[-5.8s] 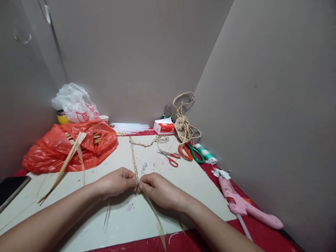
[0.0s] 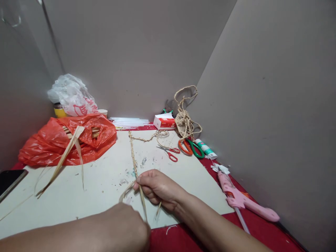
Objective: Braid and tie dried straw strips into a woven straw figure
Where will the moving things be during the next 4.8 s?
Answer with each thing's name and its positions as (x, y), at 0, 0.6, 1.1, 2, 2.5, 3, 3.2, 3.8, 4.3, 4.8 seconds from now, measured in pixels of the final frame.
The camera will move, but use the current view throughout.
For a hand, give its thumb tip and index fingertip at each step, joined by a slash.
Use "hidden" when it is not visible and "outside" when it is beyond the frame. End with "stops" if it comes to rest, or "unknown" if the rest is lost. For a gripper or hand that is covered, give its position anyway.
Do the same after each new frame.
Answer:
braided straw cord with loose ends: (136, 172) (136, 170) (135, 170) (136, 175) (133, 170) (133, 166) (132, 164) (128, 154) (128, 148) (124, 139)
left hand: (134, 240)/(132, 242) (137, 178)/(137, 189) (139, 182)/(136, 191) (137, 185)/(131, 191) (138, 186)/(137, 192) (135, 187)/(137, 192) (135, 187)/(137, 191) (131, 175)/(130, 176) (129, 166)/(127, 171) (123, 153)/(120, 160)
right hand: (136, 181)/(136, 188) (137, 179)/(137, 188) (138, 185)/(138, 193) (136, 195)/(134, 201) (154, 161)/(156, 172) (138, 137)/(138, 140) (131, 135)/(134, 138) (129, 130)/(132, 131) (130, 122)/(133, 125) (129, 120)/(131, 118)

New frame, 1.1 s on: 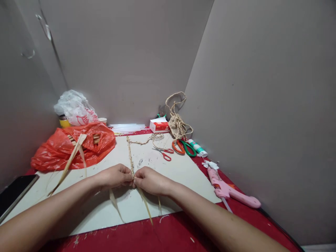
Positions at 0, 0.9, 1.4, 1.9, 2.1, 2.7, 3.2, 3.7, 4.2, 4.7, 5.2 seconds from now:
braided straw cord with loose ends: (132, 170) (133, 174) (130, 170) (132, 168) (131, 166) (127, 157) (126, 152) (123, 144) (108, 146) (119, 135) (121, 135)
left hand: (136, 180)/(133, 188) (134, 182)/(129, 188) (136, 183)/(135, 189) (133, 185)/(135, 189) (133, 185)/(135, 189) (130, 175)/(129, 177) (128, 167)/(126, 172) (121, 156)/(119, 162) (111, 145)/(110, 152) (120, 135)/(118, 140) (121, 135)/(121, 138)
right hand: (136, 183)/(135, 190) (133, 192)/(133, 198) (148, 161)/(150, 170) (135, 142)/(136, 144) (129, 141)/(132, 143) (127, 135)/(130, 137) (128, 129)/(131, 131) (126, 126)/(128, 125) (106, 140)/(114, 141) (121, 127)/(124, 130) (124, 132)/(125, 134)

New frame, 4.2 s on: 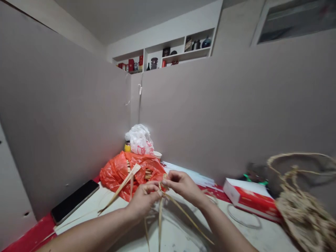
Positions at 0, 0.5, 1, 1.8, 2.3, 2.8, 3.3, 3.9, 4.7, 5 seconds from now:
braided straw cord with loose ends: (162, 190) (177, 182) (179, 181) (179, 181) (179, 179) (178, 182) (182, 180) (176, 180) (174, 181) (173, 181)
left hand: (166, 192)/(163, 199) (179, 183)/(175, 188) (180, 182)/(179, 185) (178, 183)/(173, 188) (176, 182)/(174, 186) (178, 184)/(173, 189) (177, 187)/(179, 193) (175, 183)/(178, 188) (170, 181)/(168, 185) (169, 181)/(168, 185)
right hand: (162, 181)/(169, 186) (183, 174)/(185, 178) (184, 180)/(184, 182) (184, 181)/(183, 181) (202, 178)/(199, 175) (181, 185)/(181, 184) (188, 180)/(190, 181) (177, 183)/(177, 184) (175, 183)/(174, 185) (177, 185)/(175, 185)

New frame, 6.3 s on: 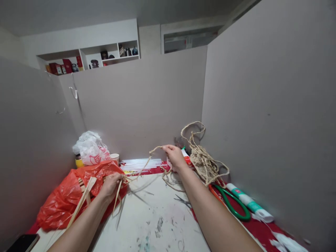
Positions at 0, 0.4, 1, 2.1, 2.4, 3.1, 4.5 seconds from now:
braided straw cord with loose ends: (144, 166) (140, 173) (131, 178) (130, 175) (131, 174) (133, 179) (144, 184)
left hand: (122, 176)/(122, 179) (123, 176)/(121, 179) (129, 183)/(130, 185) (128, 179)/(128, 185) (131, 184)/(129, 191) (133, 191)/(135, 192) (144, 194)/(143, 197)
right hand: (160, 148)/(159, 150) (177, 148)/(176, 148) (136, 180)/(138, 182) (134, 167)/(135, 169) (133, 168)/(133, 169) (130, 178)/(132, 179) (145, 173)/(146, 175)

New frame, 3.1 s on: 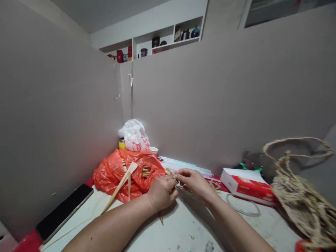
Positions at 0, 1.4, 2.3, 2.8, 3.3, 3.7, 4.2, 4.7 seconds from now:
braided straw cord with loose ends: (175, 178) (186, 188) (180, 185) (180, 189) stops
left hand: (173, 190)/(174, 192) (188, 200)/(186, 202) (182, 192)/(182, 190) (181, 195)/(182, 193) unknown
right hand: (173, 176)/(175, 177) (188, 177)/(190, 179) (183, 175)/(182, 178) (185, 178)/(185, 182) (192, 205)/(188, 202) (208, 189)/(203, 188) (195, 196)/(183, 185) (196, 198)/(191, 190)

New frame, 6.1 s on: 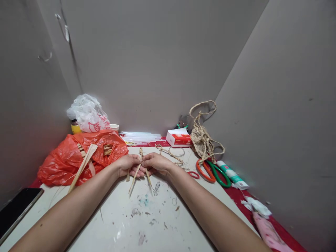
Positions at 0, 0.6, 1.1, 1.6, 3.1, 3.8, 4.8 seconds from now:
left hand: (144, 161)/(142, 162) (145, 162)/(143, 165) (141, 163)/(139, 168) (142, 171)/(143, 171) (142, 163)/(139, 166) (142, 163)/(139, 164) (145, 162)/(140, 166)
right hand: (141, 166)/(141, 166) (143, 162)/(145, 166) (143, 163)/(146, 166) (142, 163)/(146, 165) (146, 165)/(148, 169) (140, 171)/(143, 176) (141, 160)/(146, 169)

